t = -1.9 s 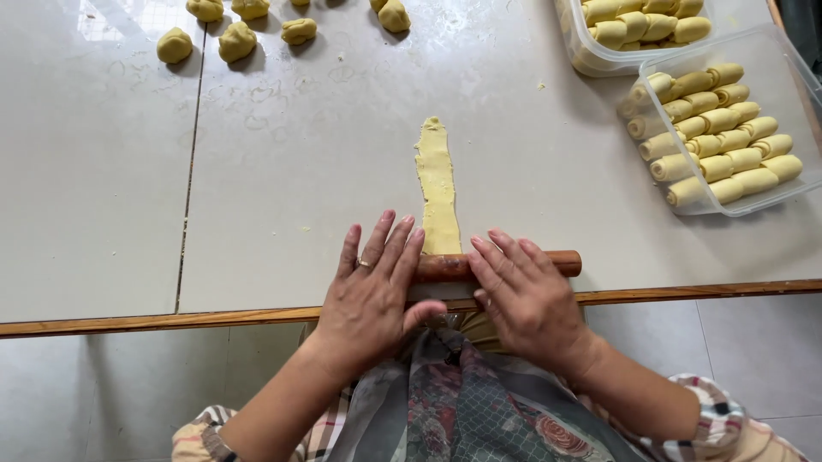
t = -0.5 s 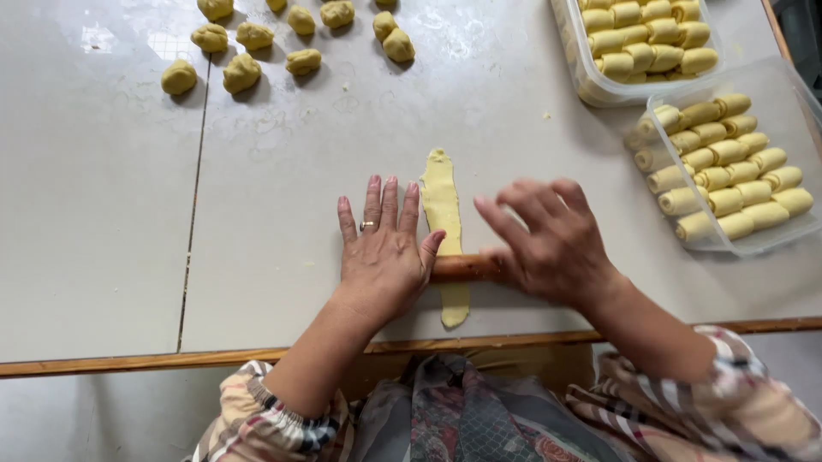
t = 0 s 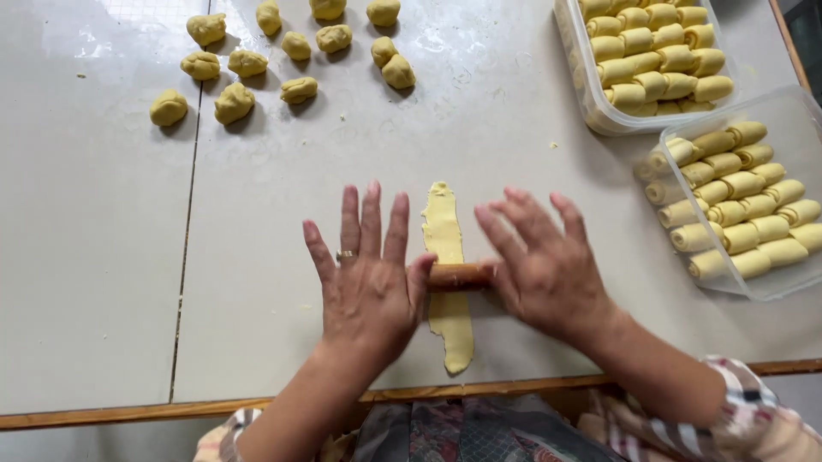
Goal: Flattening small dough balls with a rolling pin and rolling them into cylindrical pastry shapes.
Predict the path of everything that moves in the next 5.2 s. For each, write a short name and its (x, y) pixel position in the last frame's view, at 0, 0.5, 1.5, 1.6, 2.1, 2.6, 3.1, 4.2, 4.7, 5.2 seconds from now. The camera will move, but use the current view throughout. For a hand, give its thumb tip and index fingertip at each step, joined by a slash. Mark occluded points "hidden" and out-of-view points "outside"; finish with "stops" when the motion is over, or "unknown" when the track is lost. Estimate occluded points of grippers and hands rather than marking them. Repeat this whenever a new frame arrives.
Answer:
wooden rolling pin: (457, 276) (450, 230) (453, 173) (450, 173) (453, 269) (455, 326) (449, 340) (494, 310) (462, 378) (450, 350)
left hand: (432, 255)/(400, 193) (429, 176)/(390, 125) (438, 122)/(398, 78) (420, 112)/(381, 55) (433, 185)/(414, 155) (453, 319)/(425, 249) (439, 279)/(405, 230) (454, 338)/(366, 234) (445, 337)/(427, 277) (428, 280)/(396, 223)
right hand: (484, 261)/(480, 211) (471, 200)/(470, 135) (452, 129)/(451, 97) (457, 164)/(465, 125) (454, 277)/(458, 219) (469, 332)/(472, 272) (460, 298)/(458, 254) (526, 294)/(515, 289) (481, 364)/(470, 313) (473, 331)/(470, 279)

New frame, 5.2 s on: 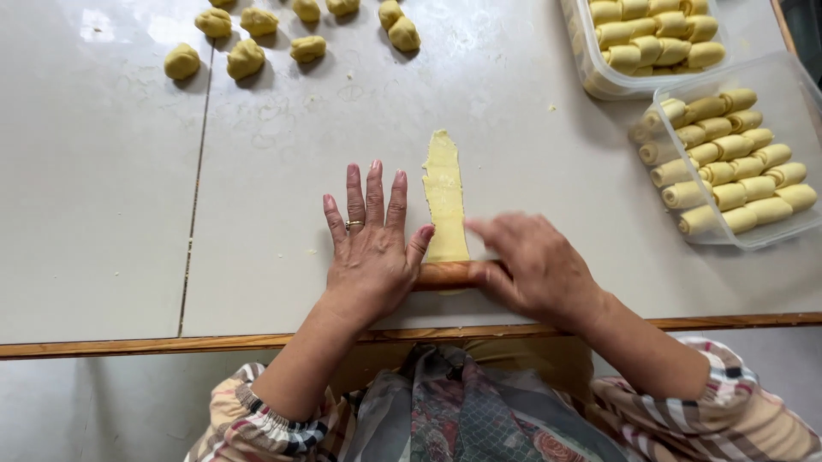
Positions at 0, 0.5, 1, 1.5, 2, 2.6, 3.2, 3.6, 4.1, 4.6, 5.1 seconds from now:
wooden rolling pin: (450, 275) (482, 271) (561, 147) (579, 145) stops
yellow dough piece: (444, 210) (450, 215) (450, 215) (445, 221) (450, 225) (448, 229) (448, 234) (448, 236) (448, 242) (449, 246) (449, 248)
left hand: (429, 229)/(400, 174) (429, 336)/(421, 294) (417, 209)/(416, 166) (425, 152)/(435, 125) (453, 185)/(436, 146) (437, 163)/(440, 140) (429, 163)/(428, 167) (440, 186)/(436, 173) (440, 192)/(437, 188) (446, 207)/(420, 163) (432, 198)/(433, 189)
right hand: (471, 271)/(469, 226) (497, 285)/(502, 249) (554, 170)/(576, 144) (463, 143)/(438, 144) (464, 160)/(444, 159) (466, 153)/(457, 148) (464, 171)/(453, 176) (448, 180)/(452, 176) (449, 200)/(451, 187) (452, 199)/(453, 194) (449, 204)/(453, 204)

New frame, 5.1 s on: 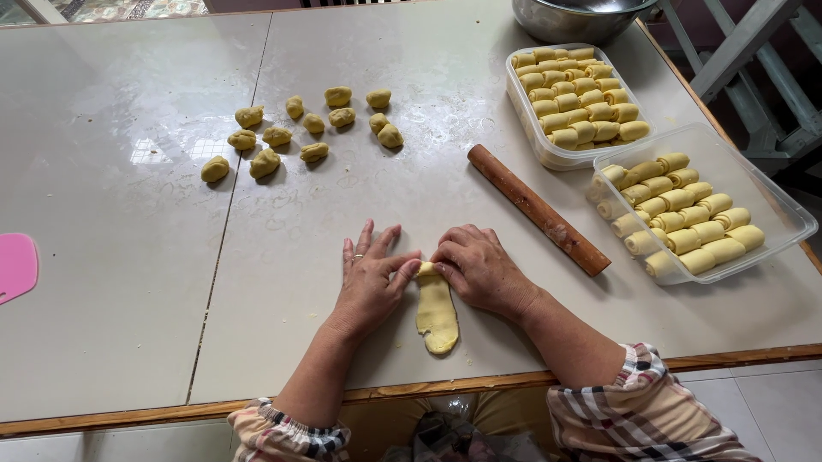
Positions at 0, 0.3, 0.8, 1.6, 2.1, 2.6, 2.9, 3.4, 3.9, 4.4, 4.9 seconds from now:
yellow dough piece: (435, 305) (436, 308) (438, 314) (439, 320) (440, 326) (443, 341) (444, 357) (439, 326) (414, 322) (397, 315) (585, 232)
left hand: (419, 263)/(421, 256) (429, 282)/(427, 270) (430, 295)/(426, 268) (439, 317)/(433, 291) (438, 332)/(431, 311) (441, 356)/(436, 331) (446, 375)/(434, 334) (424, 356)/(379, 284) (390, 338)/(348, 290) (369, 331)/(328, 285) (380, 327)/(349, 289)
right hand: (435, 268)/(439, 267) (435, 277)/(434, 268) (440, 288)/(441, 283) (447, 304)/(445, 298) (443, 334)/(445, 316) (445, 356)/(448, 336) (453, 374)/(448, 346) (442, 340)/(442, 314) (414, 327)/(399, 300) (396, 319)/(384, 301) (598, 246)/(578, 210)

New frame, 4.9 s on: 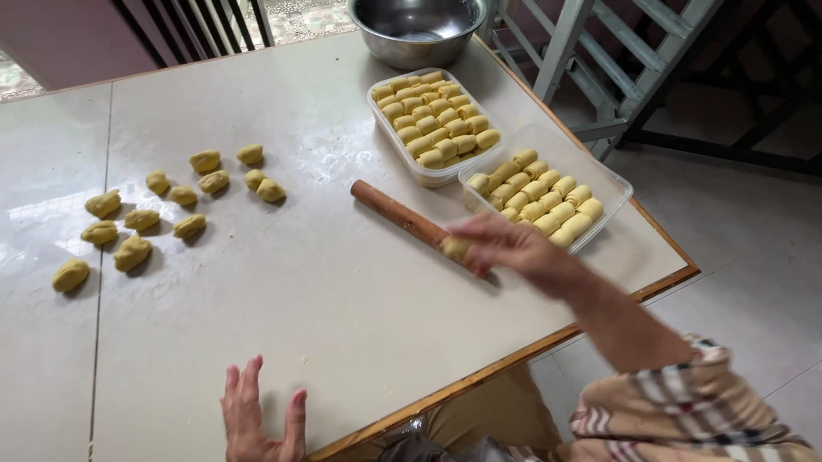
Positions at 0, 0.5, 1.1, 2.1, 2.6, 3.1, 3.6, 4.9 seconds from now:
wooden rolling pin: (421, 227) (421, 227) (421, 227) (447, 243) (445, 251) (443, 254) (449, 244) (389, 284)
yellow dough piece: (459, 250) (496, 173) stops
yellow dough ball: (270, 191) (270, 191) (270, 191) (260, 196) (355, 316) (344, 320) (355, 299) (353, 317)
left hand: (300, 393)/(255, 366) (302, 395)/(247, 372) (310, 397)/(258, 368) (278, 201)/(263, 176) (389, 317)/(330, 283) (405, 302)/(348, 259) (375, 240)/(327, 225) (325, 264)/(291, 241)
right hand: (475, 257)/(451, 229) (496, 166)/(500, 159) (486, 173)/(500, 183) (430, 249)/(426, 218) (428, 259)/(421, 228) (424, 264)/(417, 232) (435, 252)/(427, 220) (367, 293)/(349, 255)

